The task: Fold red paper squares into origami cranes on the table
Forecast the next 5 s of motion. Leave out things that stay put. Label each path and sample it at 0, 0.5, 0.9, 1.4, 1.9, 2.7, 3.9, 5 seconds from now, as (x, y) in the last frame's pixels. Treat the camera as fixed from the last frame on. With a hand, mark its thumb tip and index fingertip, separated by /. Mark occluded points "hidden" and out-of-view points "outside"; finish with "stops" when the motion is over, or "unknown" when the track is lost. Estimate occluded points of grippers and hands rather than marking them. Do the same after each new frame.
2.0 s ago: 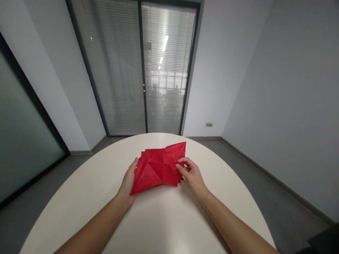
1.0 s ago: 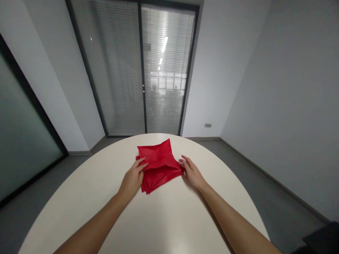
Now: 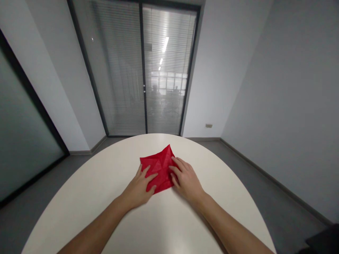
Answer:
red paper square: (160, 168) (163, 162) (160, 166) (169, 165) (165, 166) (143, 160) (113, 157) (111, 158)
stack of red paper squares: (161, 175) (162, 170) (160, 168) (172, 167) (171, 169) (146, 163) (113, 156) (113, 156)
left hand: (154, 186)/(158, 174) (153, 186)/(155, 172) (155, 182)/(157, 170) (163, 178)/(165, 167) (170, 183)/(174, 177) (161, 169)/(154, 159) (155, 162)/(154, 156) (132, 158)/(125, 154)
right hand: (172, 175)/(167, 169) (144, 170)/(143, 164) (163, 162)/(163, 155) (181, 169)/(176, 169) (184, 169)/(179, 166) (180, 167)/(175, 165) (167, 162)/(170, 155) (168, 161)/(169, 157)

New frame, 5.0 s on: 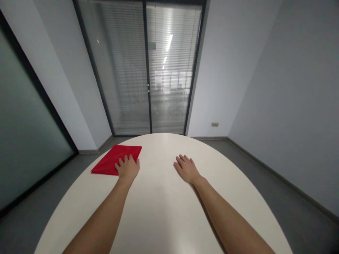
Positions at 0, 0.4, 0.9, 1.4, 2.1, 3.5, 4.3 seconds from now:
red paper square: (117, 159) (119, 155) (123, 143) (157, 157) (170, 176) (173, 171) (174, 170)
left hand: (138, 159)/(130, 155) (134, 157)/(134, 160) (127, 147)/(127, 147) (170, 168)/(169, 163) (169, 170)/(172, 163) (169, 173)/(168, 162) (172, 174)/(172, 163)
right hand: (175, 163)/(176, 158) (175, 163)/(176, 158) (175, 163)/(176, 158) (187, 152)/(185, 153) (171, 167)/(171, 159) (177, 165)/(177, 158) (176, 168)/(173, 161)

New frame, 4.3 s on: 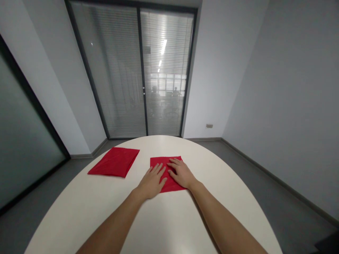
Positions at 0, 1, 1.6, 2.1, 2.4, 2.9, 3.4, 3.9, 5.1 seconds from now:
red paper square: (167, 174) (165, 167) (164, 165) (165, 164) (164, 164) (165, 163) (163, 163) (167, 165) (167, 170)
left hand: (165, 177)/(166, 166) (167, 181)/(165, 168) (164, 179)/(166, 169) (163, 177)/(166, 170) (160, 174)/(164, 169) (162, 176)/(165, 169) (160, 170)/(160, 171) (156, 165)/(155, 165) (164, 174)/(168, 167)
right hand: (169, 171)/(167, 164) (169, 187)/(167, 168) (169, 182)/(166, 168) (170, 177)/(167, 167) (171, 179)/(167, 166) (173, 173)/(170, 167) (176, 168)/(173, 167) (181, 160)/(180, 158) (170, 166)/(167, 159)

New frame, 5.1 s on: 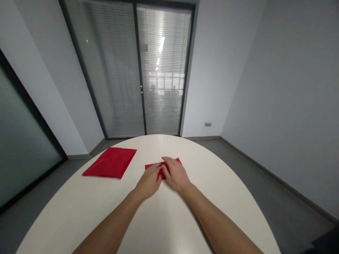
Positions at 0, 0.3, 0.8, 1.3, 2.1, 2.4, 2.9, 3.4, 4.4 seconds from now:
red paper square: (163, 169) (161, 169) (164, 168) (165, 169) (164, 167) (163, 167) (162, 165) (161, 164) (166, 159)
left hand: (160, 174)/(164, 167) (160, 174)/(158, 164) (159, 174)/(161, 162) (160, 174)/(159, 164) (161, 173)/(162, 164) (162, 174)/(160, 166) (162, 173)/(160, 166) (157, 169)/(160, 168) (153, 161)/(151, 156)
right hand: (165, 165)/(163, 158) (162, 172)/(163, 163) (163, 172)/(167, 161) (170, 166)/(175, 156) (167, 169)/(170, 160) (171, 166)/(170, 161) (166, 173)/(166, 164) (166, 172)/(166, 167) (181, 152)/(179, 152)

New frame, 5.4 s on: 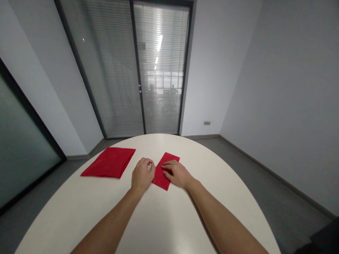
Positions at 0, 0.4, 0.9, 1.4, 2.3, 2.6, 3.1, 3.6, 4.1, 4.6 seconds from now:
red paper square: (164, 171) (164, 170) (162, 166) (164, 165) (163, 162) (163, 163) (161, 163) (160, 165) (163, 168) (165, 168)
left hand: (152, 164)/(154, 165) (157, 168)/(161, 167) (159, 169)/(160, 166) (163, 180)/(165, 170) (157, 168)/(157, 168) (155, 165)/(155, 164) (154, 167)/(151, 157) (159, 173)/(159, 162) (161, 173)/(162, 172) (161, 173)/(164, 168)
right hand: (164, 172)/(160, 168) (162, 180)/(159, 169) (164, 180)/(160, 168) (171, 170)/(164, 165) (169, 165)/(169, 165) (168, 165)/(168, 160) (168, 167)/(168, 155) (163, 171)/(158, 162) (167, 171)/(165, 161) (172, 164)/(168, 161)

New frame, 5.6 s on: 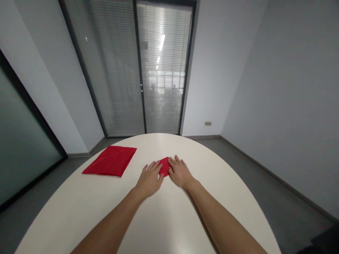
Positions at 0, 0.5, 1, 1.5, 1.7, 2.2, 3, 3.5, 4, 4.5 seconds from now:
red paper square: (165, 167) (164, 166) (162, 165) (162, 165) (163, 167) (166, 169) (165, 168) (168, 175) (171, 177) (172, 178)
left hand: (162, 174)/(163, 165) (162, 173)/(162, 165) (161, 173)/(158, 164) (161, 169)/(158, 166) (157, 168)/(158, 168) (156, 166)/(158, 167) (155, 164)/(158, 162) (154, 160)/(156, 157) (152, 163)/(153, 161) (157, 163)/(155, 159)
right hand: (170, 169)/(168, 159) (169, 169)/(167, 160) (169, 170)/(165, 162) (167, 169)/(164, 167) (169, 165)/(168, 169) (171, 162)/(169, 159) (173, 164)/(169, 160) (171, 162)/(170, 160) (171, 165)/(168, 164) (171, 166)/(167, 165)

